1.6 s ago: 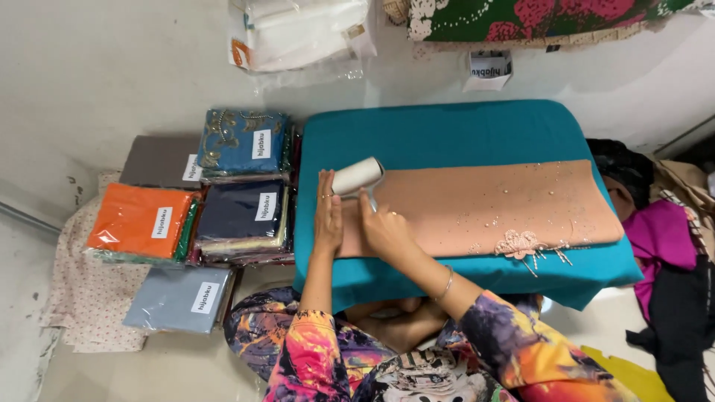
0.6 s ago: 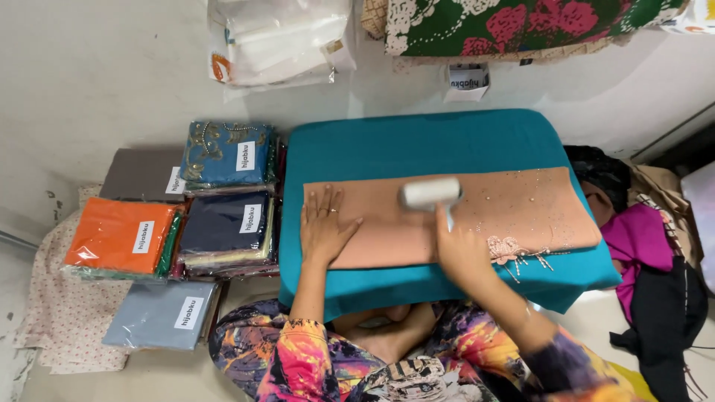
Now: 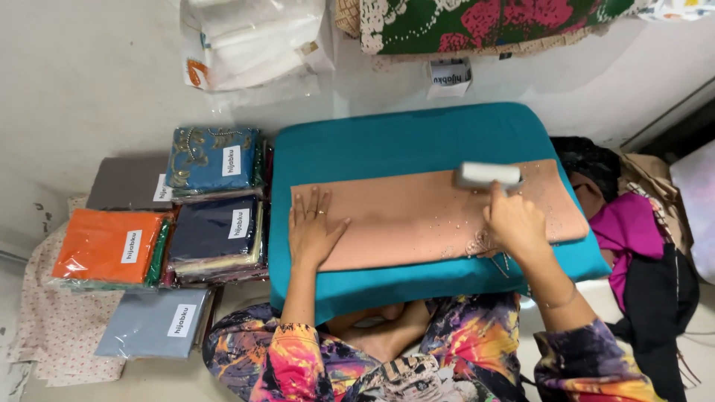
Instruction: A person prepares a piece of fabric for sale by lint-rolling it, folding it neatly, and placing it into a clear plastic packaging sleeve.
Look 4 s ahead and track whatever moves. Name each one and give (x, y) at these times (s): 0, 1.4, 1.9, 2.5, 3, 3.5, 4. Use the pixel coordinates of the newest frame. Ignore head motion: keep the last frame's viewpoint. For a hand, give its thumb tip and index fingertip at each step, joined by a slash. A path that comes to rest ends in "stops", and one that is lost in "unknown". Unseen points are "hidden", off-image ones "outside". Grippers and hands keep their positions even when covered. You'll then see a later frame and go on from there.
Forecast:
white lint roller with gray handle: (490, 182) (527, 219) (563, 193) (367, 201) (346, 216) (439, 221) (696, 6)
left hand: (349, 222)/(328, 194) (348, 219)/(326, 193) (347, 220)/(323, 194) (331, 212)/(323, 194) (320, 212)/(308, 186) (343, 221)/(320, 197) (345, 219)/(324, 194)
right hand: (488, 208)/(496, 187) (533, 244)/(536, 228) (558, 221)/(571, 203) (393, 233)/(377, 206) (376, 248)/(358, 218) (491, 258)/(477, 213) (675, 41)/(711, 0)

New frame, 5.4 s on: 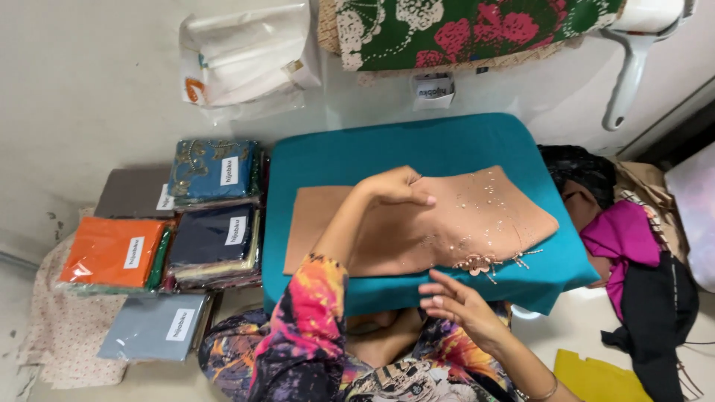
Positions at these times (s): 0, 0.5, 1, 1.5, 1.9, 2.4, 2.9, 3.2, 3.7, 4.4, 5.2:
peach beaded fabric: (425, 226) (393, 212) (437, 200) (429, 179) (385, 186) (373, 199) (382, 221) (381, 216) (381, 219) (382, 220) (338, 236)
left hand: (430, 203)/(413, 201) (399, 160)/(381, 174) (379, 161)/(369, 147) (343, 159)/(362, 116) (297, 164)/(314, 147) (357, 103)/(364, 82) (307, 225)/(308, 217) (313, 242)/(315, 240) (328, 228)/(311, 221) (395, 252)/(382, 219) (328, 240)/(319, 232)
right hand: (436, 298)/(430, 272) (460, 232)/(455, 251) (503, 191)/(544, 132) (498, 153)/(523, 107) (483, 158)/(489, 141) (453, 184)/(462, 179) (391, 286)/(368, 260) (380, 249)/(376, 253) (357, 276)/(346, 260) (436, 220)/(447, 209) (367, 275)/(344, 259)

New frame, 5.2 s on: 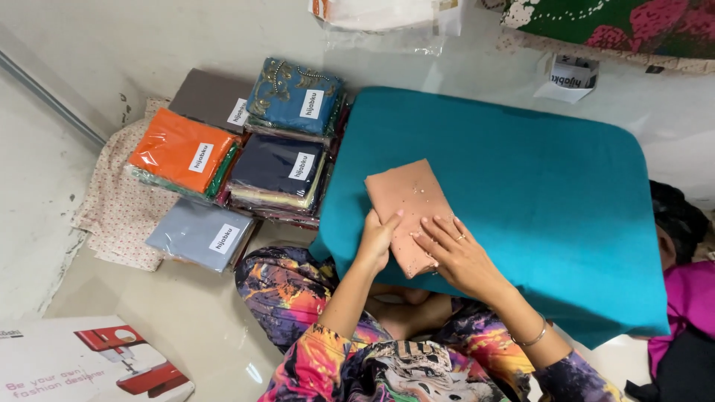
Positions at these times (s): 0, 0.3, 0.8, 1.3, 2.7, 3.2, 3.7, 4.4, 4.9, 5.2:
peach beaded fabric: (411, 212) (419, 220) (432, 218) (530, 188) (483, 230) (479, 230) stops
left hand: (399, 212)/(389, 201) (406, 225)/(373, 211) (422, 225)/(400, 207) (502, 181)/(521, 169) (464, 221)/(469, 202) (479, 225)/(484, 214) (472, 236)/(476, 232) (476, 231)/(484, 213) (470, 234)/(483, 216) (477, 226)/(482, 213)
right hand: (433, 260)/(417, 238) (446, 221)/(456, 198) (470, 227)/(459, 208) (581, 204)/(588, 167) (474, 155)/(460, 152) (464, 157)/(458, 159) (451, 190)/(434, 189) (452, 191)/(448, 186) (456, 203)/(453, 201) (447, 196)/(445, 194)

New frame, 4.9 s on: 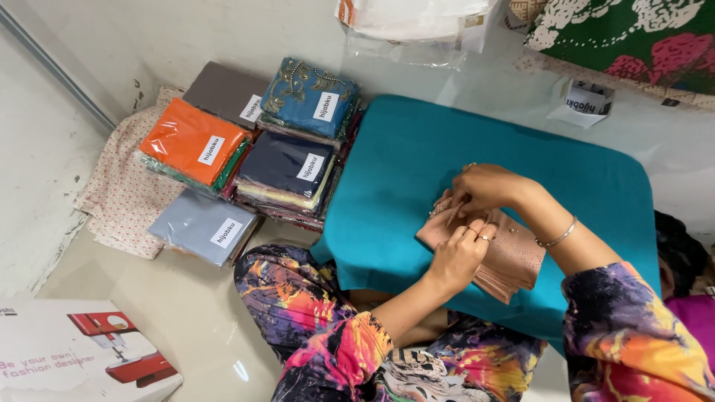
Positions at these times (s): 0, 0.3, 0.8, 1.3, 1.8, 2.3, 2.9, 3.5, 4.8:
left hand: (476, 244)/(490, 227) (484, 237)/(490, 225) (460, 230)/(456, 225) (459, 220)/(445, 206) (476, 219)/(468, 219) (445, 215)/(439, 203) (445, 216)/(465, 206) (441, 223)/(458, 200) outside
right hand: (463, 212)/(460, 210) (455, 204)/(453, 202) (450, 166)/(446, 167) (457, 185)/(454, 185) (467, 197)/(464, 201) (473, 176)/(469, 169) (495, 278)/(496, 256) (491, 286)/(488, 273) (493, 290)/(492, 267)

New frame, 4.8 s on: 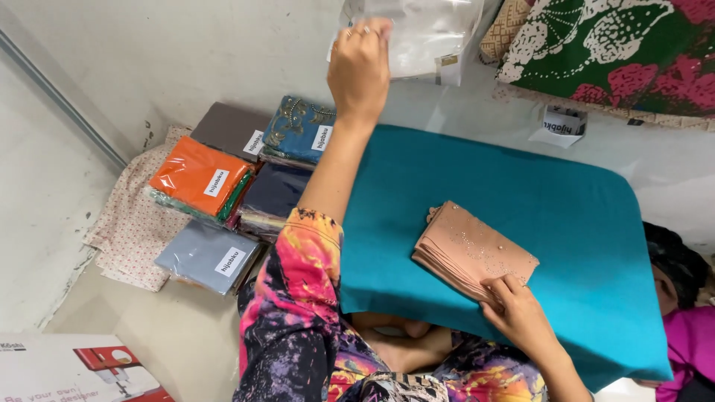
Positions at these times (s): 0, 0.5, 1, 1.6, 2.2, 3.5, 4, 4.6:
clear plastic sleeve: (404, 50) (425, 129) (442, 261) (421, 265) (425, 209) (485, 164) (390, 183) (391, 184)
left hand: (382, 36)/(387, 29) (475, 172)/(467, 161) (432, 243)/(413, 242) (371, 211)/(366, 220) (340, 183)/(348, 184) (298, 266)/(294, 270) (300, 266)/(297, 267) (392, 244)/(394, 227)
right hand: (486, 306)/(483, 283) (478, 286)/(487, 250) (473, 259)/(469, 250) (449, 241)/(440, 241) (493, 222)/(497, 217) (492, 203)/(488, 199) (397, 249)/(398, 221) (463, 289)/(464, 261)

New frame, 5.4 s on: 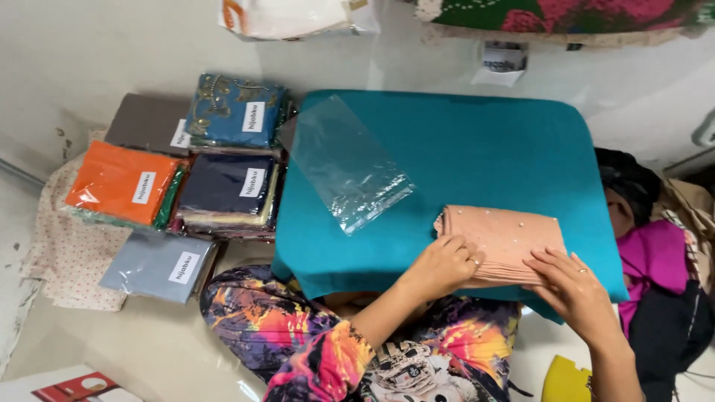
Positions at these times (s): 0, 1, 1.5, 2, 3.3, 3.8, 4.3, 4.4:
peach beaded fabric: (499, 246) (502, 232) (489, 225) (479, 227) (445, 246) (438, 247) (421, 232) (423, 221)
clear plastic sleeve: (344, 163) (344, 163) (344, 163) (344, 163) (353, 178) (361, 163) stops
left hand: (470, 261)/(475, 254) (466, 251)/(471, 246) (451, 248)/(457, 241) (446, 254)/(449, 240) (390, 220)/(385, 219) (424, 220)/(419, 225) (409, 206)/(376, 192) (407, 201)/(387, 190)
right hand: (531, 291)/(529, 262) (544, 268)/(538, 247) (540, 253)/(531, 241) (489, 258)/(491, 249) (432, 240)/(450, 237) (421, 241)/(440, 239) (414, 230)/(424, 222) (413, 219)/(426, 215)

